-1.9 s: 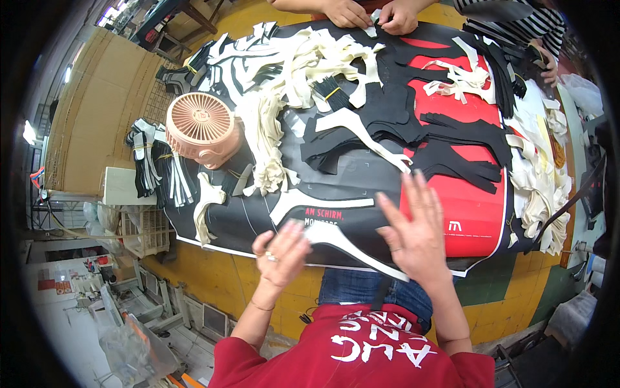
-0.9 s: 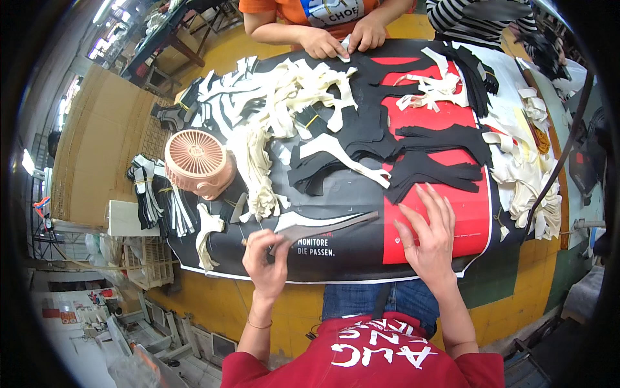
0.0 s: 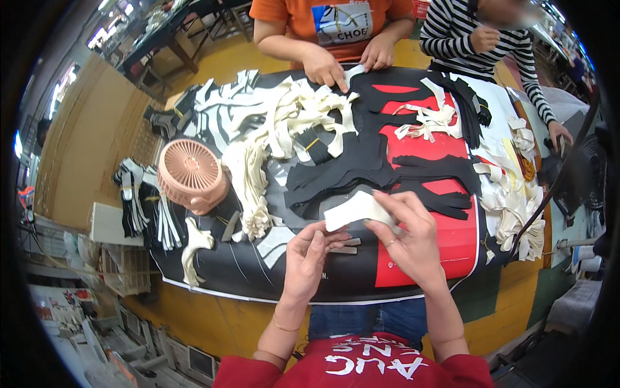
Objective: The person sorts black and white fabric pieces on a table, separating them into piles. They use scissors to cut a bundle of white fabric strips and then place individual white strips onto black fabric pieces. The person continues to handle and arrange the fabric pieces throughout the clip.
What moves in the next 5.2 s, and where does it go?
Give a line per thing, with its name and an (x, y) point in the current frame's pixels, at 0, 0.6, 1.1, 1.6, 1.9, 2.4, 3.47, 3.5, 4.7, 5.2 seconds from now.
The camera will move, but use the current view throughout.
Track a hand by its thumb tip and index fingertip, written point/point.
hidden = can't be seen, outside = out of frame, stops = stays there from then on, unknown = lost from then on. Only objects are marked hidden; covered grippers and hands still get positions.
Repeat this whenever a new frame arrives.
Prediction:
cream Y-shaped fabric piece: (360, 207) (390, 234) (401, 231) (380, 238) (300, 185) stops
white Y-shaped fabric strip: hidden hidden hidden (414, 247) (482, 234) (418, 259) (455, 255) (456, 254) (423, 253) (420, 244)
black Y-shaped fabric piece: (424, 196) (424, 196) (424, 196) (424, 196) (424, 196) (424, 196) (423, 199) (425, 198) (410, 240) (413, 237)
left hand: (322, 234)/(333, 219) (369, 254)/(374, 248) (396, 264)/(397, 256) (354, 250)/(359, 244) (257, 205)/(266, 199) (394, 260)/(395, 236) (415, 210)/(419, 196) (414, 211)/(418, 199) (383, 284)/(387, 265) unknown
right hand: (370, 224)/(376, 193) (403, 242)/(415, 218) (407, 268)/(410, 261) (429, 261)/(426, 258) (506, 258)/(495, 245) (420, 278)/(424, 269) (461, 260)/(458, 258) (463, 259)/(459, 257) (416, 255)/(418, 250) (415, 247)/(416, 243)

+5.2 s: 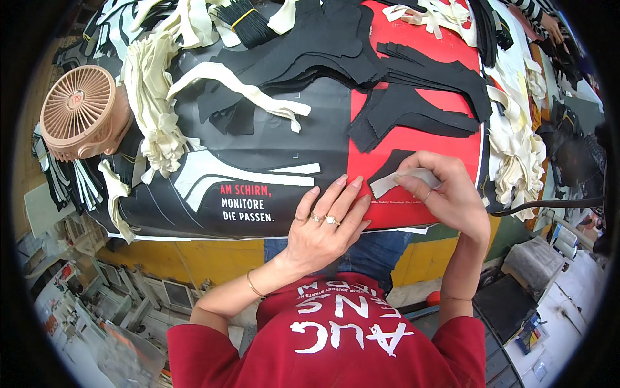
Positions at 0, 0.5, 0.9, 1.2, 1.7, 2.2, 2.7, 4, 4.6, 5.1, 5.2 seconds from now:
white Y-shaped fabric strip: (407, 177) (406, 175) (404, 174) (402, 174) (402, 166) (398, 166) (402, 169) (368, 179) (364, 180) stops
right hand: (400, 180)/(401, 173) (400, 179)/(401, 173) (398, 177)/(399, 171) (395, 176)/(398, 169) (409, 168)/(418, 151) (409, 165)/(420, 145) (420, 178)/(432, 157) (444, 196)/(456, 186) (452, 187)/(464, 178) (452, 187)/(468, 185) (455, 186)/(470, 184)

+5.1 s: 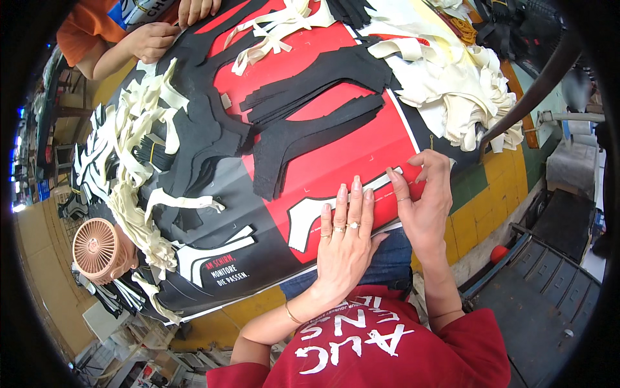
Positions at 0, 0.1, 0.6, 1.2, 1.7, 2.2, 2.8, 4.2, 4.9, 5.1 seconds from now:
cream Y-shaped fabric piece: (170, 201) (170, 201) (170, 201) (170, 201) (170, 201) (170, 201) (167, 211) (324, 263) (324, 256) (325, 254)
white Y-shaped fabric strip: (314, 209) (314, 209) (357, 198) (251, 255) (226, 243) (206, 252) stops
black Y-shaped fabric piece: (306, 201) (306, 201) (347, 216) (248, 265) (224, 250) (207, 257) stops
black Y-shaped fabric piece: (285, 137) (285, 137) (285, 137) (285, 137) (281, 146) (299, 215) (296, 231) stops
left hand: (380, 237)/(364, 192) (380, 236)/(364, 191) (367, 237)/(337, 191) (228, 268)/(225, 255) (265, 246)/(243, 232) (230, 239)/(215, 231) (196, 217)/(213, 196) (302, 279)/(312, 270) (311, 275)/(319, 267) (313, 275)/(320, 269)
right hand: (398, 171)/(413, 159) (401, 168)/(416, 157) (422, 160)/(423, 150) (355, 171)/(354, 153) (317, 138)/(324, 125) (291, 191)/(277, 160) (244, 216)/(236, 210) (333, 250)/(322, 231) (326, 243)/(311, 225) (327, 243)/(313, 225)

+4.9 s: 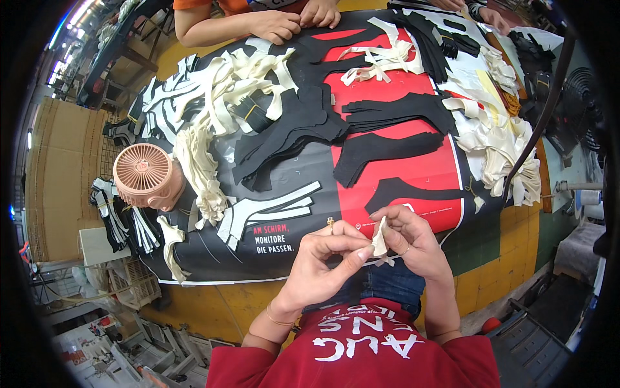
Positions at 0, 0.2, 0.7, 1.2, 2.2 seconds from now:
cream Y-shaped fabric piece: (380, 240) (380, 239) (377, 235) (382, 236) (360, 246)
left hand: (365, 252)/(373, 248) (367, 253)/(373, 250) (368, 247)/(372, 239) (380, 257)/(383, 248) (319, 266)/(318, 258)
right hand: (383, 231)/(371, 216) (382, 232)/(372, 218) (400, 230)/(400, 218) (400, 250)/(396, 238) (454, 236)/(441, 230)

